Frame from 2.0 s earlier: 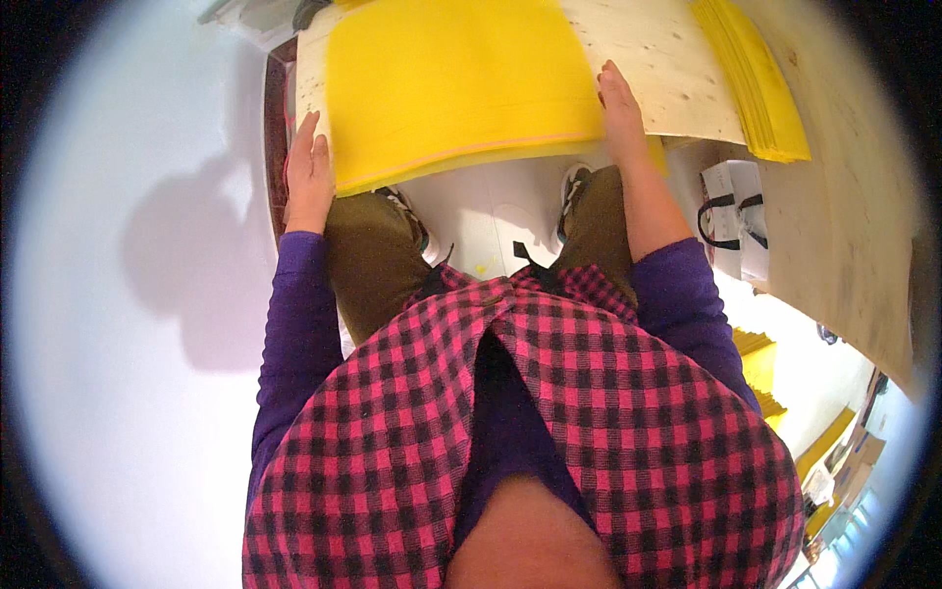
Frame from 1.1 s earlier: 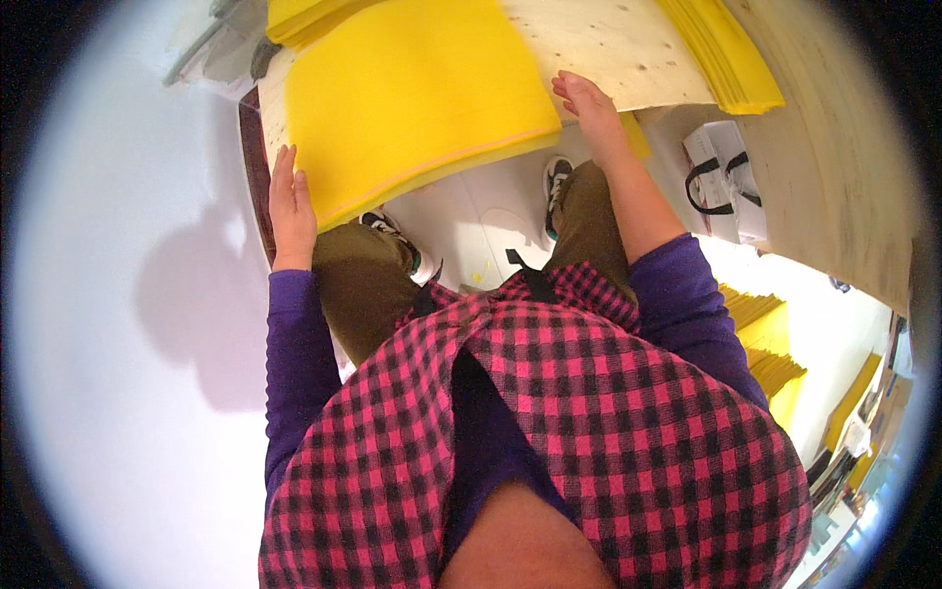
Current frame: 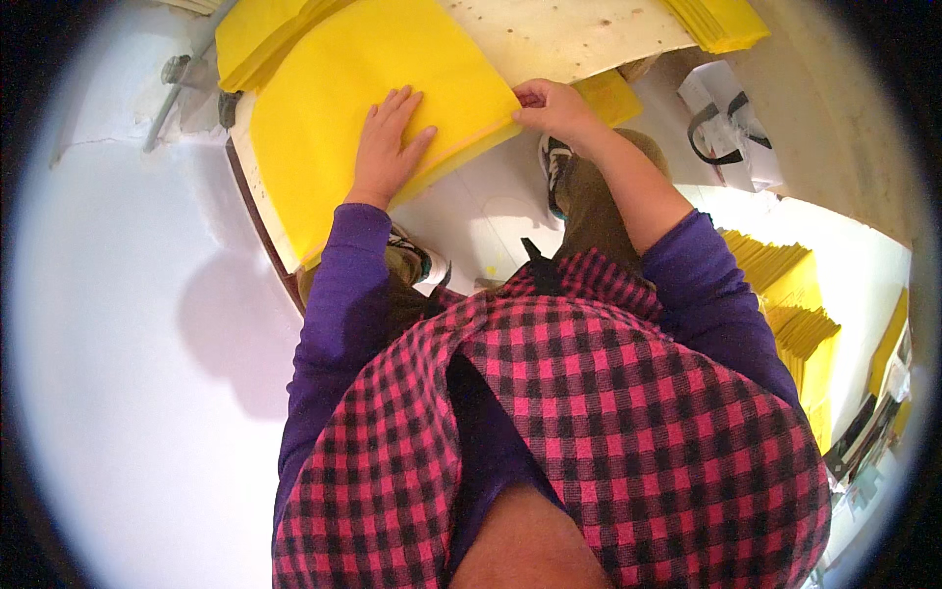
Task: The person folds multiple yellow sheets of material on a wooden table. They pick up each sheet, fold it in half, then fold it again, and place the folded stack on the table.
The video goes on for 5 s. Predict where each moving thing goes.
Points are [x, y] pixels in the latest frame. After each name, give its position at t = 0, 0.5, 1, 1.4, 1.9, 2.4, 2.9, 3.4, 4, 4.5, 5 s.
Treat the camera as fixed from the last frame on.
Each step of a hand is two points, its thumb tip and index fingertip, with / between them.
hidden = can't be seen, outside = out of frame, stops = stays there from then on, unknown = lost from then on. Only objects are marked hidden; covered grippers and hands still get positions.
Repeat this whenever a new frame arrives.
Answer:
right hand: [513, 112]/[511, 97] [511, 104]/[511, 83] [500, 93]/[499, 76] [482, 74]/[486, 62] [506, 84]/[508, 70] [502, 114]/[500, 96] [491, 95]/[494, 87] [468, 77]/[471, 70] [493, 83]/[478, 46] [489, 88]/[479, 80] [481, 79]/[476, 69]

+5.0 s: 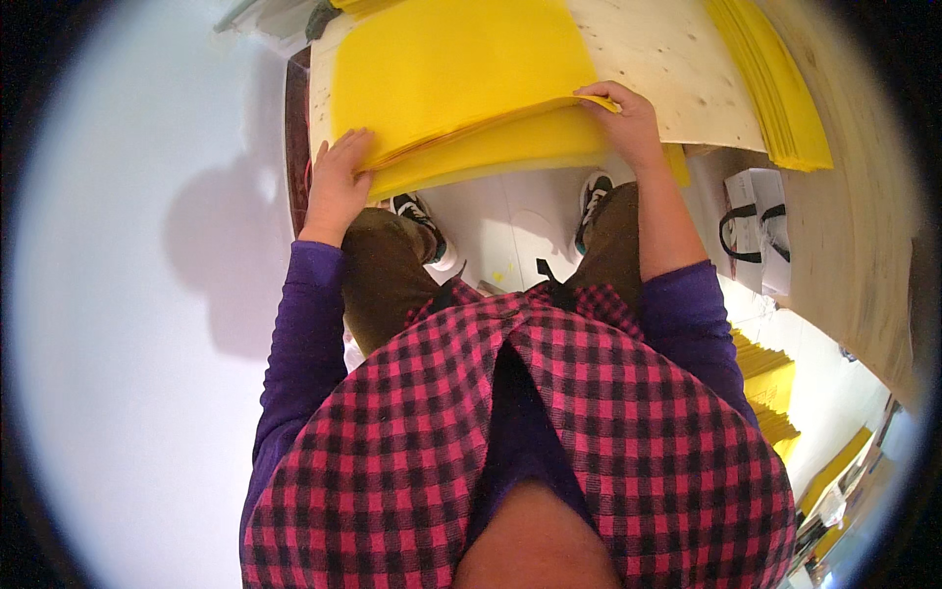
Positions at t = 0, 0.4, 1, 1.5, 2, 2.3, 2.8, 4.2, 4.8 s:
left hand: [366, 166]/[371, 133] [352, 160]/[350, 145] [329, 137]/[327, 125] [340, 138]/[344, 133] [342, 139]/[347, 143] [346, 135]/[349, 145] [345, 132]/[344, 141] [357, 131]/[347, 128] [348, 132]/[333, 125]
right hand: [582, 102]/[582, 91] [586, 97]/[586, 90] [597, 86]/[595, 80] [593, 84]/[594, 81] [592, 88]/[597, 81] [593, 86]/[605, 74] [588, 80]/[601, 64] [405, 121]/[423, 73] [533, 101]/[569, 66]

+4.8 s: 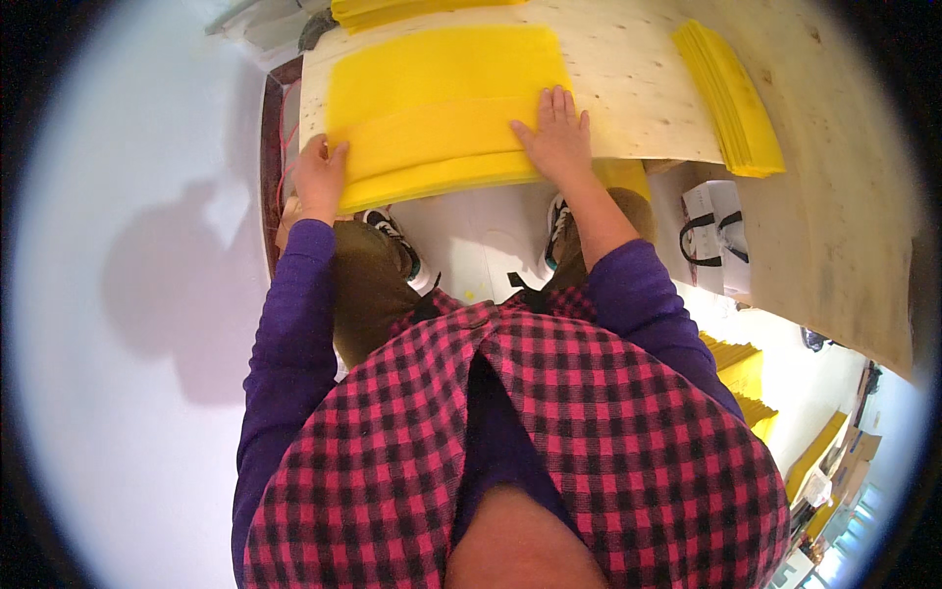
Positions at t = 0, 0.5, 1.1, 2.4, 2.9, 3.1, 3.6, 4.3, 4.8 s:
left hand: [340, 142]/[325, 136] [531, 151]/[513, 115] [406, 145]/[378, 117] [451, 145]/[434, 110] [337, 150]/[319, 132] [351, 172]/[362, 168] [332, 164]/[343, 164] [329, 116]/[337, 115] [329, 87]/[337, 85]

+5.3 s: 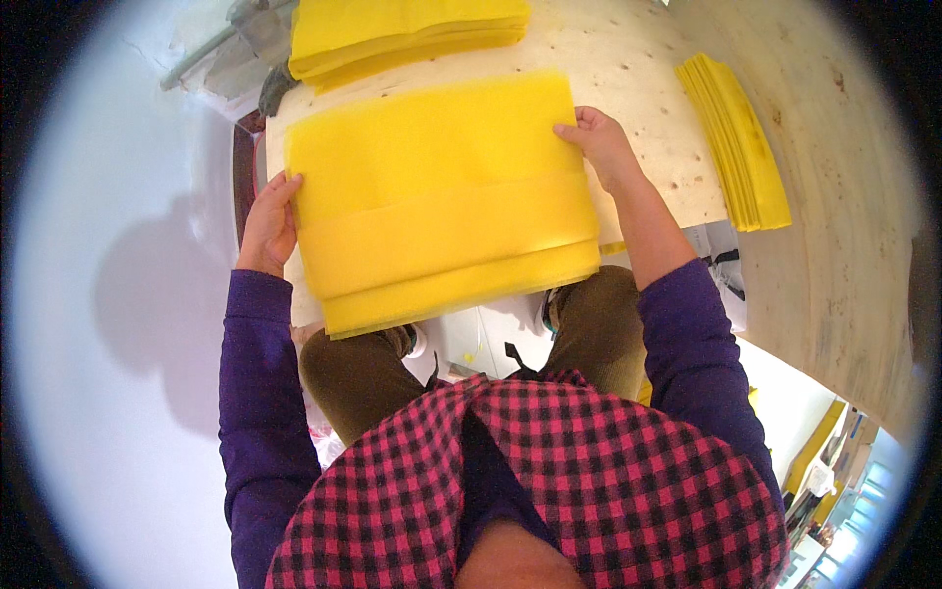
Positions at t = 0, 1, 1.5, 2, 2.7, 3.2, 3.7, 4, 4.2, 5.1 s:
right hand: [554, 125]/[558, 116] [570, 120]/[562, 120] [569, 117]/[562, 115] [567, 120]/[560, 113] [556, 116]/[555, 111] [556, 111]/[552, 112] [557, 112]/[553, 117] [560, 111]/[557, 122] [565, 110]/[561, 124] [569, 152]/[580, 156]

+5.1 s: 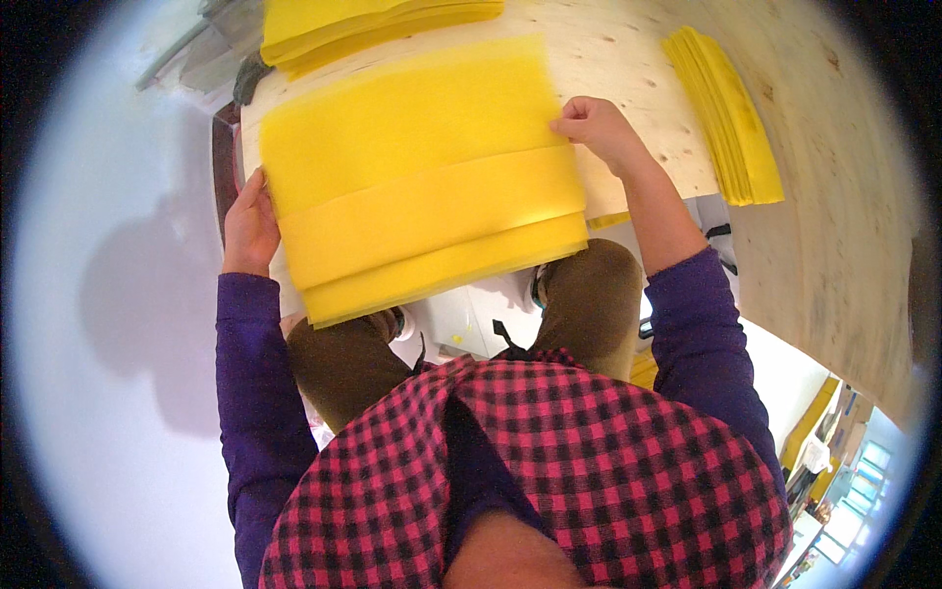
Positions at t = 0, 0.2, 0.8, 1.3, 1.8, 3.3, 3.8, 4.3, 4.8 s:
left hand: [259, 173]/[278, 158] [262, 171]/[281, 157] [281, 168]/[293, 154] [291, 162]/[297, 154] [285, 161]/[287, 149] [283, 201]/[285, 188] [303, 130]/[304, 110] [388, 168]/[374, 135] [399, 179]/[383, 138]
right hand: [552, 125]/[564, 129] [554, 125]/[566, 128] [557, 112]/[562, 102] [539, 100]/[540, 101] [538, 101]/[536, 94] [550, 135]/[548, 121] [549, 136]/[547, 120] [574, 126]/[571, 95] [569, 112]/[555, 101]

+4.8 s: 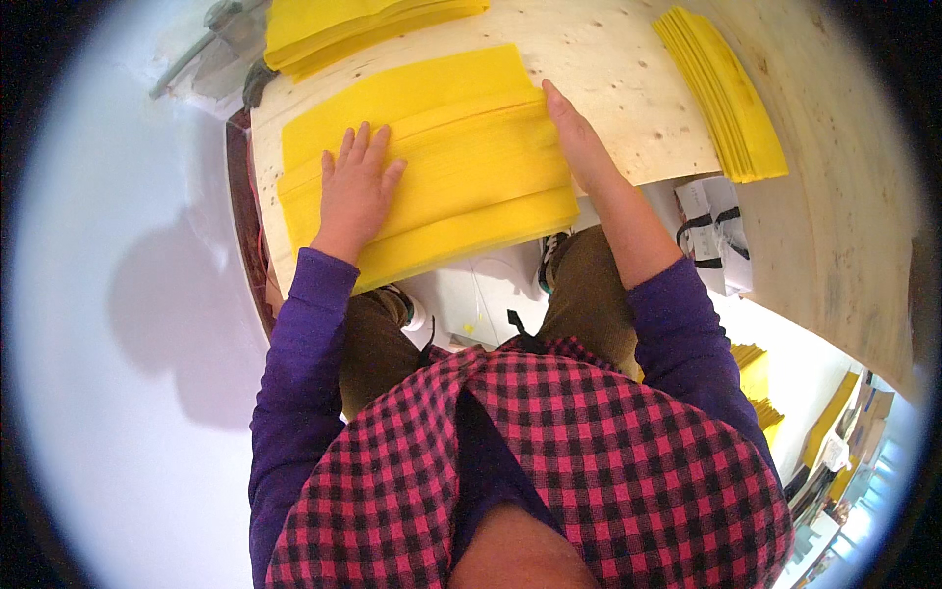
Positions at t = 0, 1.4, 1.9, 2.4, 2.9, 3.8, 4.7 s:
left hand: [397, 165]/[382, 129] [409, 171]/[392, 136] [410, 176]/[392, 140] [410, 178]/[394, 143] [411, 178]/[393, 145] [361, 159]/[315, 145] unknown
right hand: [554, 92]/[544, 85] [555, 106]/[550, 93] [558, 108]/[555, 94] [419, 160]/[434, 107] unknown

